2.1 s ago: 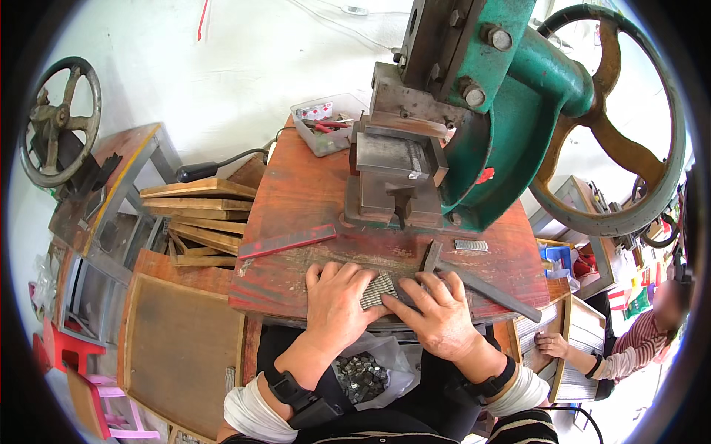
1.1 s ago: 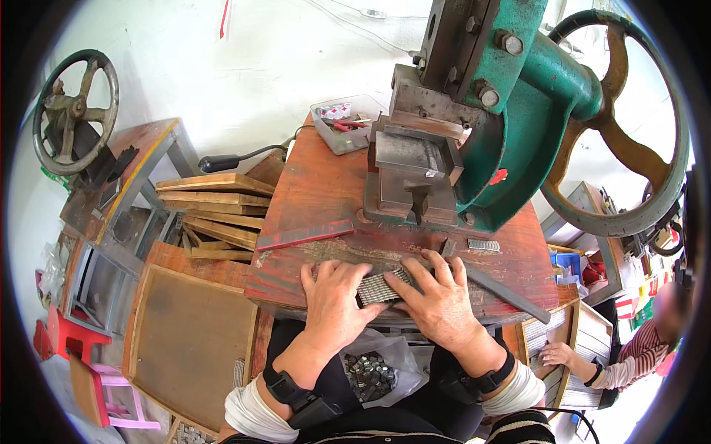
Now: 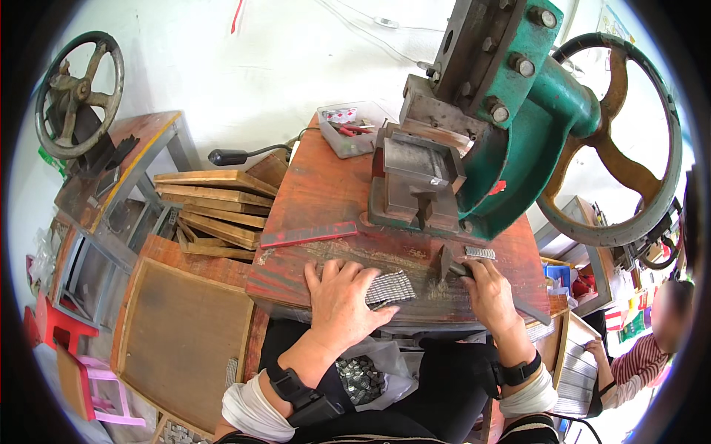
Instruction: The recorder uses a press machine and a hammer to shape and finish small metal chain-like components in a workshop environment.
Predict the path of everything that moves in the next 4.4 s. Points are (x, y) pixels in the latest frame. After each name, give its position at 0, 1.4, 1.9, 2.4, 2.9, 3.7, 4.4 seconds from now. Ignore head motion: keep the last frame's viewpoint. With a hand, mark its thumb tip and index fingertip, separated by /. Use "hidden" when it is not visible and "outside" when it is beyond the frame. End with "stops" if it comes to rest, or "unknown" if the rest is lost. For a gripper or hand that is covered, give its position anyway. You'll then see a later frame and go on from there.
hammer with dark handle: (487, 283) (451, 300) (452, 294) (453, 301) (482, 289) stops
bunch of metal link strips: (387, 289) (390, 288) (390, 289) (390, 289) (387, 288) (381, 287) (370, 287)
left hand: (388, 306)/(377, 274) (390, 307)/(376, 279) (392, 306)/(376, 278) (390, 306)/(374, 278) (391, 309)/(373, 278) (380, 311)/(366, 278) (373, 304)/(357, 266)
right hand: (463, 283)/(463, 259) (427, 301)/(426, 273) (425, 293)/(420, 260) (429, 299)/(427, 263) (456, 291)/(452, 266) (413, 304)/(398, 284) (372, 314)/(363, 284)

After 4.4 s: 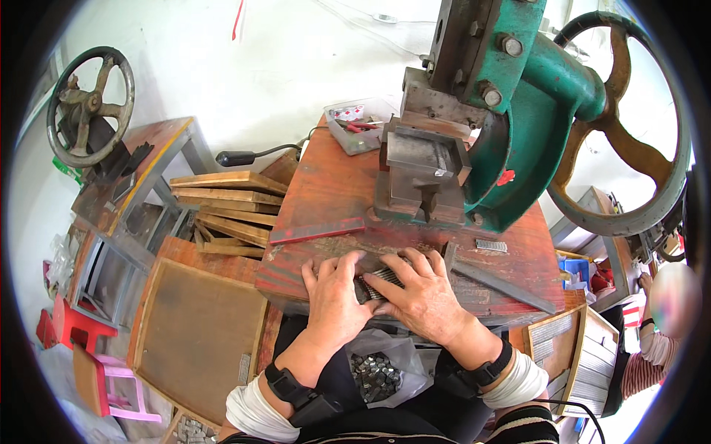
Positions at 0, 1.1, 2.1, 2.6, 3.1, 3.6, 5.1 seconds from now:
hammer with dark handle: (491, 280) (491, 280) (491, 280) (491, 280) (491, 280) (491, 280) (475, 302)
bunch of metal link strips: (379, 282) (376, 283) (388, 280) (388, 280) (390, 280) (392, 281) (404, 278)
left hand: (382, 299)/(365, 260) (382, 301)/(356, 253) (379, 302)/(368, 270) (378, 302)/(367, 270) (385, 301)/(376, 267) (393, 299)/(382, 269) (407, 294)/(395, 264)
right hand: (380, 309)/(371, 278) (375, 320)/(366, 276) (395, 328)/(391, 285) (412, 318)/(409, 283) (426, 301)/(408, 283) (433, 300)/(415, 282) (452, 300)/(447, 267)

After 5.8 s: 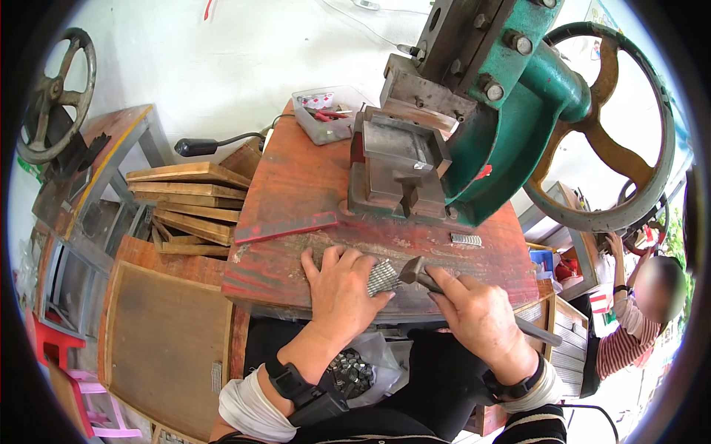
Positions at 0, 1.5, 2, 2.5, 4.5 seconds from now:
hammer with dark handle: (464, 301) (459, 304) (465, 302) (478, 280) (480, 273)
left hand: (386, 293)/(373, 262) (387, 292)/(371, 263) (386, 291)/(371, 263) (384, 294)/(365, 257) (368, 304)/(373, 288)
right hand: (436, 301)/(434, 266) (436, 296)/(437, 263) (437, 299)/(437, 267) (452, 277)/(447, 250) (418, 262)/(419, 251)

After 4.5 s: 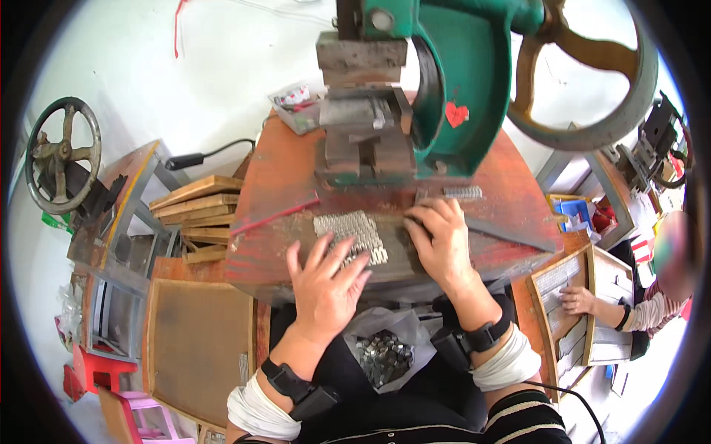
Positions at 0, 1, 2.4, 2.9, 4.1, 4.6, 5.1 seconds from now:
hammer with dark handle: (480, 225) (480, 225) (480, 225) (480, 225) (479, 224) (495, 240) (488, 269)
narrow stack of metal link strips: hidden (367, 249) (404, 273) (398, 272) (369, 245) (411, 254) (409, 261)
left hand: (363, 274)/(364, 257) (357, 257)/(355, 247) (400, 286)/(397, 254) (396, 286)/(394, 251) (375, 249)/(371, 239) (413, 259)/(410, 249) (414, 262)/(406, 259)
right hand: (409, 224)/(407, 212) (402, 256)/(405, 237) (420, 285)/(417, 263) (416, 285)/(414, 261) (431, 235)/(434, 203) (467, 234)/(467, 209) (465, 268)/(448, 236)

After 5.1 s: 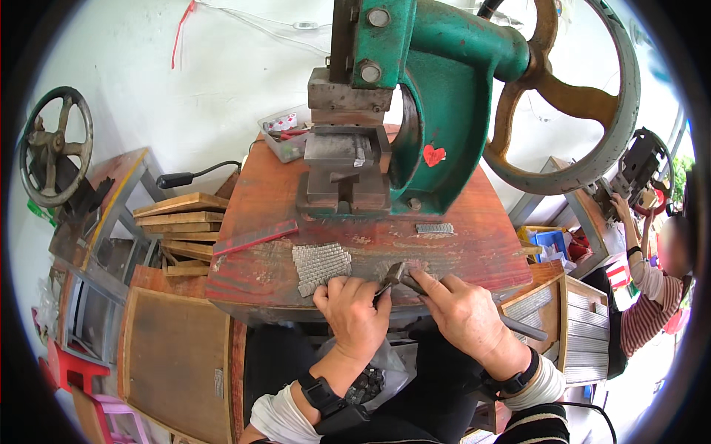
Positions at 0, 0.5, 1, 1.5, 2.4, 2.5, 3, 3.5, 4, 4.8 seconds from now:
hammer with dark handle: (453, 302) (455, 304) (450, 305) (451, 308) (452, 315) (449, 316) (472, 277) (464, 269) stops
narrow stack of metal link strips: (380, 292) (380, 291) (377, 292) (377, 293) (374, 295) (374, 295) (387, 278) (400, 284) (371, 294) (328, 276)
left hand: (385, 292)/(378, 289) (385, 293)/(377, 289) (383, 295)/(375, 289) (381, 296)/(373, 290) (379, 298)/(373, 294) (379, 298)/(373, 294) (378, 284)/(379, 280) (389, 289)/(389, 281) (349, 300)/(359, 294) (319, 286)/(299, 255)
right hand: (432, 300)/(417, 271) (435, 299)/(421, 270) (432, 304)/(415, 271) (428, 304)/(419, 272) (426, 309)/(416, 278) (424, 310)/(414, 280) (446, 274)/(437, 246) (417, 293)/(411, 259) (397, 299)/(390, 269) (352, 283)/(347, 253)

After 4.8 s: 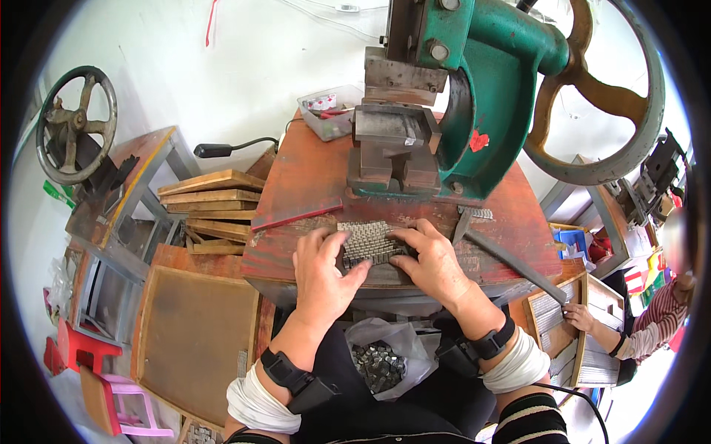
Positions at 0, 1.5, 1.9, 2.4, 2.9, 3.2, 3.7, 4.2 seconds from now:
bunch of metal link strips: (367, 242) (369, 236) (378, 244) (380, 245) (349, 311) (376, 342) hidden hidden
narrow stack of metal link strips: (372, 256) (394, 257) hidden hidden hidden hidden hidden hidden
left hand: (361, 267)/(345, 234) (386, 270)/(382, 249) (378, 263)/(360, 222) (396, 258)/(371, 236) (310, 273)/(356, 293) (368, 319)/(382, 332) (240, 359)/(229, 353) (252, 364)/(245, 357)
right hand: (394, 264)/(392, 234) (407, 273)/(405, 244) (398, 264)/(398, 235) (429, 328)/(430, 320) (413, 339)/(414, 333) (432, 329)/(434, 320) (429, 338)/(429, 328) (426, 342)/(426, 333)

